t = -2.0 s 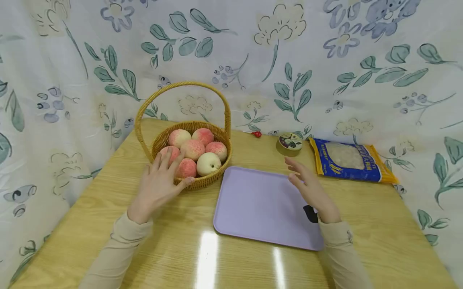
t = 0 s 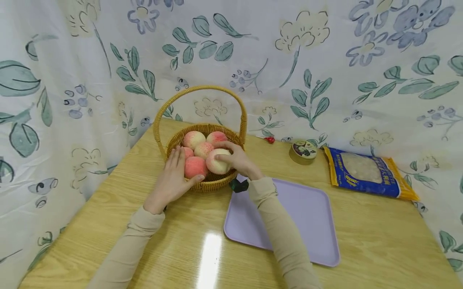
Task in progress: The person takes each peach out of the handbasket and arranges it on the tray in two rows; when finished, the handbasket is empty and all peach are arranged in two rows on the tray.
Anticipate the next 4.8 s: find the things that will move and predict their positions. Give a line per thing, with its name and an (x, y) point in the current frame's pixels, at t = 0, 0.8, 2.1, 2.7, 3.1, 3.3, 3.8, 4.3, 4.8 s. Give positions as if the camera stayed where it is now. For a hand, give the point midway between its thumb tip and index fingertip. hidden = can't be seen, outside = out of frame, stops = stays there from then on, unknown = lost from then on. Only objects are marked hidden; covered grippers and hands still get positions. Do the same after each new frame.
pink and cream peach: (218, 161) (257, 158) (251, 180) stops
pink and cream peach: (195, 167) (195, 167) (195, 167) (195, 167) (195, 167) (195, 167) (197, 169) (229, 152) (274, 164)
right hand: (207, 152) (253, 149) (244, 174) (220, 146) (198, 153) (189, 160) (185, 161) (224, 139) (269, 151)

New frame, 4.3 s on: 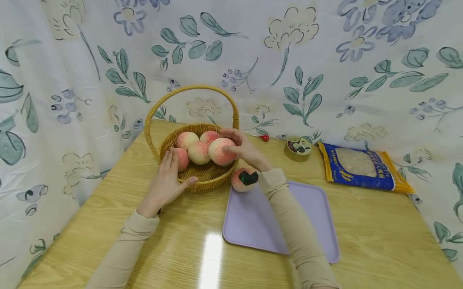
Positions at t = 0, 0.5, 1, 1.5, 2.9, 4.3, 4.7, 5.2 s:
pink and cream peach: (222, 152) (267, 163) (270, 178) (268, 180) stops
pink and cream peach: (200, 153) (200, 153) (200, 153) (200, 153) (200, 153) (198, 155) (198, 156) (211, 147)
right hand: (217, 140) (262, 150) (267, 167) (265, 173) (247, 136) (193, 150) (189, 154) (201, 144)

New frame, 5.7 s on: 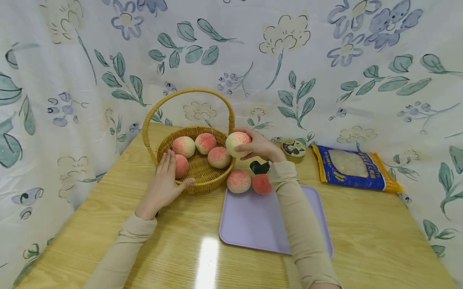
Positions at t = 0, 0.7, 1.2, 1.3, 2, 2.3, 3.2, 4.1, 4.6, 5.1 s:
pink and cream peach: (238, 144) (281, 163) (289, 183) (289, 184) stops
pink and cream peach: (179, 165) (179, 165) (179, 165) (179, 165) (179, 165) (179, 165) (179, 165) (179, 165) (179, 166) (193, 153)
right hand: (229, 140) (272, 157) (280, 178) (280, 180) (284, 179) (290, 168) (219, 146) (177, 152) (166, 160) (186, 148)

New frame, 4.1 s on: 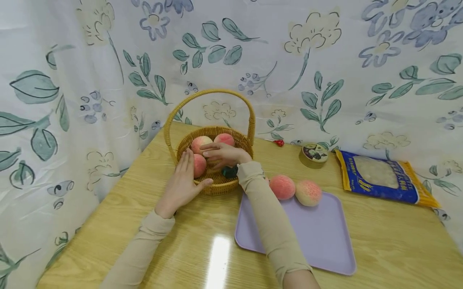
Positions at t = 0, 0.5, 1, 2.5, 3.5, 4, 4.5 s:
pink and cream peach: (197, 165) (199, 166) (214, 154) (331, 176) (336, 198) stops
right hand: (197, 151) (186, 159) (206, 148) (324, 166) (330, 191) (336, 187) (333, 172)

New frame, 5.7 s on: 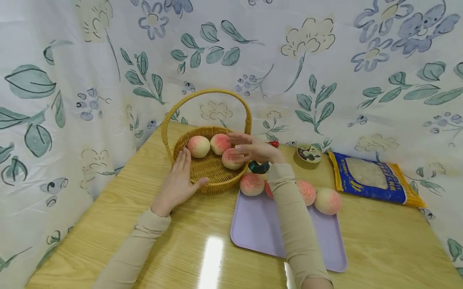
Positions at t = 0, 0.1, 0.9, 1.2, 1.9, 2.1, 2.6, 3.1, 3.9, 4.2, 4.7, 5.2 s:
pink and cream peach: (198, 146) (198, 146) (194, 147) (191, 151) (189, 155) (189, 155) (223, 144) (255, 167) (256, 206) (251, 205) stops
right hand: (227, 141) (221, 141) (187, 140) (184, 146) (178, 150) (179, 152) (218, 135) (247, 157) (249, 198) (253, 193) (254, 186) (242, 145)

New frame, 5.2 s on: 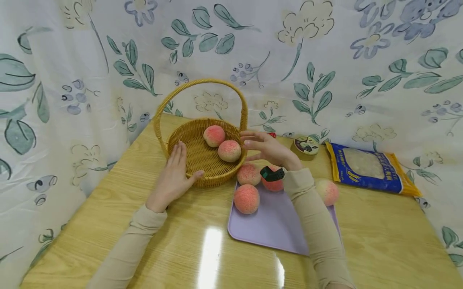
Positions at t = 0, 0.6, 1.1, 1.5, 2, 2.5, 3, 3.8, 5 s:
pink and cream peach: (214, 136) (214, 136) (198, 136) (195, 136) (197, 129) (229, 136) (267, 165) (278, 201) (274, 205)
right hand: (238, 138) (215, 118) (195, 130) (190, 131) (193, 124) (224, 131) (261, 159) (270, 195) (262, 149)

